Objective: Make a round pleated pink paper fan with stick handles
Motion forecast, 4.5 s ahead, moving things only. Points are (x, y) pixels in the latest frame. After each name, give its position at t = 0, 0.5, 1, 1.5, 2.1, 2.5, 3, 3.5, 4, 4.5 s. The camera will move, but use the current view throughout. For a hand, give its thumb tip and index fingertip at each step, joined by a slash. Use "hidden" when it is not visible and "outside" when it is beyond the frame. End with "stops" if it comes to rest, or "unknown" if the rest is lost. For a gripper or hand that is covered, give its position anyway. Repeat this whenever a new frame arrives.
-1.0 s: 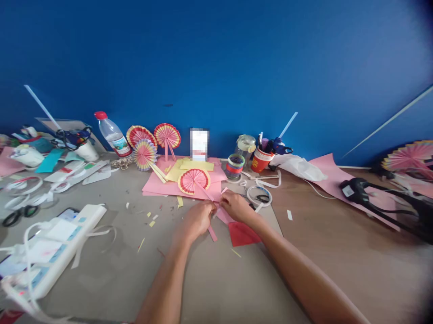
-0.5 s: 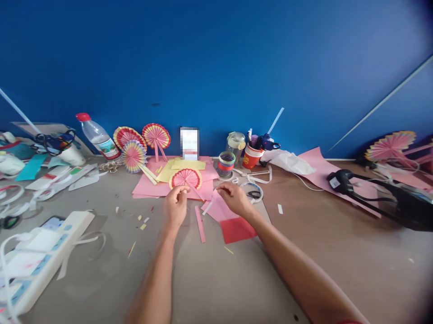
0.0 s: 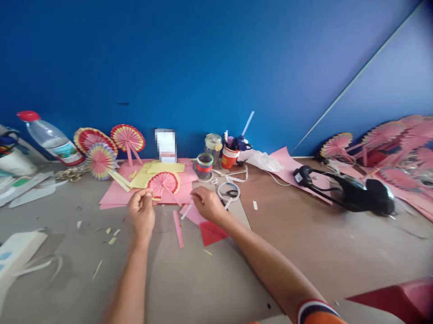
narrow pink handle strip: (178, 229) (178, 229) (172, 220) (195, 206) (186, 211) (180, 205) (184, 201) (184, 202) (184, 202) hidden
left hand: (152, 192)/(154, 190) (140, 193)/(141, 192) (146, 193)/(148, 191) (171, 195)/(173, 194) (176, 196)/(176, 200) (172, 196)/(171, 195) (182, 202)/(187, 199) (183, 202)/(186, 202) (178, 202)/(182, 205) (183, 202)/(187, 202)
right hand: (197, 196)/(191, 196) (183, 214)/(182, 216) (179, 219)/(182, 224) (191, 196)/(197, 202) (186, 201)/(180, 207) (187, 206)/(187, 211) (191, 204)/(184, 210) (190, 204)/(184, 204) stops

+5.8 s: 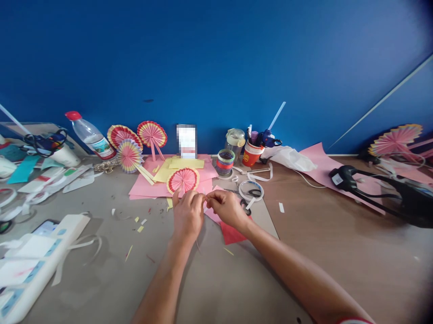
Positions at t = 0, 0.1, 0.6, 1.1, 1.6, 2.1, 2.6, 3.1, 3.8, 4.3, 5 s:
narrow pink handle strip: (205, 199) (205, 199) (205, 199) (205, 199) (203, 200) (204, 197) (206, 200) (203, 206) (194, 200) (201, 199) (207, 207)
white tape backing strip: hidden hidden hidden hidden hidden (161, 188) hidden hidden (153, 209) stops
left hand: (201, 199)/(206, 201) (201, 199)/(206, 201) (201, 200)/(207, 203) (202, 199)/(206, 202) (193, 196)/(198, 197) (167, 188)/(170, 192) (170, 193)/(171, 187) (172, 193)/(171, 187) (181, 192)/(178, 193) unknown
right hand: (211, 201)/(207, 206) (212, 202)/(206, 206) (213, 202)/(206, 206) (213, 203)/(206, 206) (213, 202)/(208, 205) (210, 199)/(210, 200) (207, 200)/(209, 202) (202, 205)/(203, 205) (205, 202)/(201, 205) (210, 198)/(207, 201) (218, 189)/(213, 192)

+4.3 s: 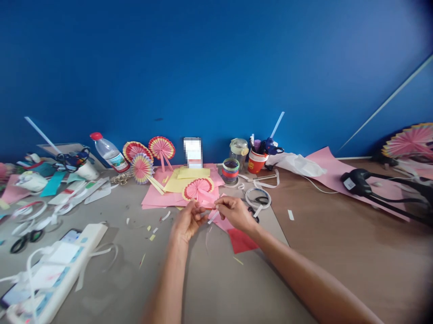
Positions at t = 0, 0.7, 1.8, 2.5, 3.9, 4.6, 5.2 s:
round pleated pink fan with red and yellow rim: (193, 187) (189, 184) (185, 185) (185, 183) (171, 183) (147, 193) (151, 192)
narrow pink handle strip: (209, 207) (214, 215) (210, 230) (211, 211) (218, 195) (184, 159) (185, 163)
right hand: (218, 206)/(214, 209) (224, 198)/(219, 200) (217, 237)/(216, 230) (219, 211)/(219, 213) (231, 198)/(227, 199) (193, 159)/(191, 156) (194, 164)/(193, 164)

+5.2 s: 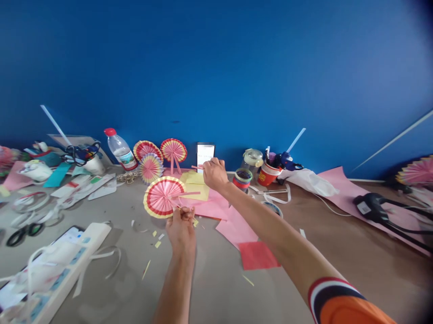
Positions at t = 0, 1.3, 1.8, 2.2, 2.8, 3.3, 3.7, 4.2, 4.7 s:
narrow pink handle strip: (198, 167) (192, 166) (207, 175) (193, 171) (197, 172) (203, 165) (199, 175) (199, 179) (203, 178)
right hand: (206, 169)/(204, 169) (203, 167)/(199, 165) (213, 179)/(210, 178) (202, 171)/(199, 170) (204, 171)/(201, 170) (210, 159)/(208, 159) (207, 177)/(206, 177) (206, 178)/(206, 180) (211, 178)/(209, 179)

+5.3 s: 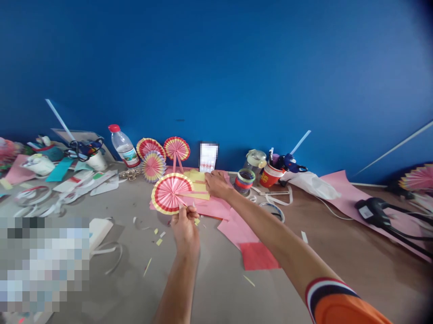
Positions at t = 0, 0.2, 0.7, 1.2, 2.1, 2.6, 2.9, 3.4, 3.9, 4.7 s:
round pleated pink fan with red and yellow rim: (173, 193) (172, 193) (173, 193) (171, 194) (197, 190) (201, 188) stops
narrow pink handle strip: (200, 183) (199, 182) (199, 182) (200, 174) (213, 196) (211, 197) stops
left hand: (188, 204)/(188, 210) (187, 204)/(190, 209) (187, 205)/(191, 209) (185, 204)/(189, 209) (209, 204)/(211, 211) (210, 204)/(210, 209) (210, 204)/(211, 209) (211, 205)/(212, 209) stops
right hand: (207, 182)/(206, 181) (206, 182)/(205, 181) (206, 182)/(205, 181) (209, 175)/(207, 175) (223, 201)/(219, 207) (221, 201)/(220, 207) (220, 201)/(216, 203) (219, 201)/(220, 209) (218, 202)/(218, 209) (216, 204)/(215, 210)

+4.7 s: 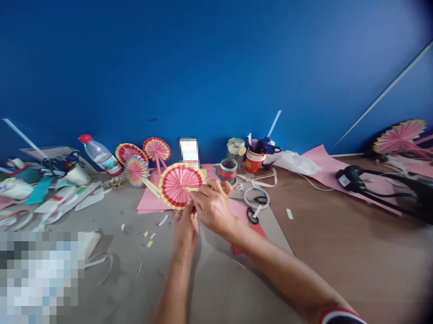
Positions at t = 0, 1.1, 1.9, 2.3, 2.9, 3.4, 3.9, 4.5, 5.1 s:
round pleated pink fan with red and yellow rim: (181, 185) (177, 185) (185, 185) (189, 186) (188, 187) (190, 187) (192, 189) (210, 194) (214, 188)
narrow pink handle strip: (189, 194) (187, 194) (197, 206) (199, 207) (200, 210) (198, 210) (196, 213) (206, 220) (209, 206)
left hand: (194, 199)/(195, 206) (192, 198)/(195, 204) (193, 202)/(192, 207) (196, 202)/(195, 209) (198, 201)/(198, 199) (202, 203)/(202, 198) (200, 203)/(197, 202) (212, 211)/(209, 208) (215, 212)/(206, 206)
right hand: (196, 198)/(197, 204) (198, 201)/(196, 206) (216, 175)/(210, 177) (206, 192)/(207, 192) (202, 203)/(205, 204) (199, 204)/(203, 203) (208, 183)/(208, 184) (213, 181)/(216, 183) (218, 175)/(219, 178)

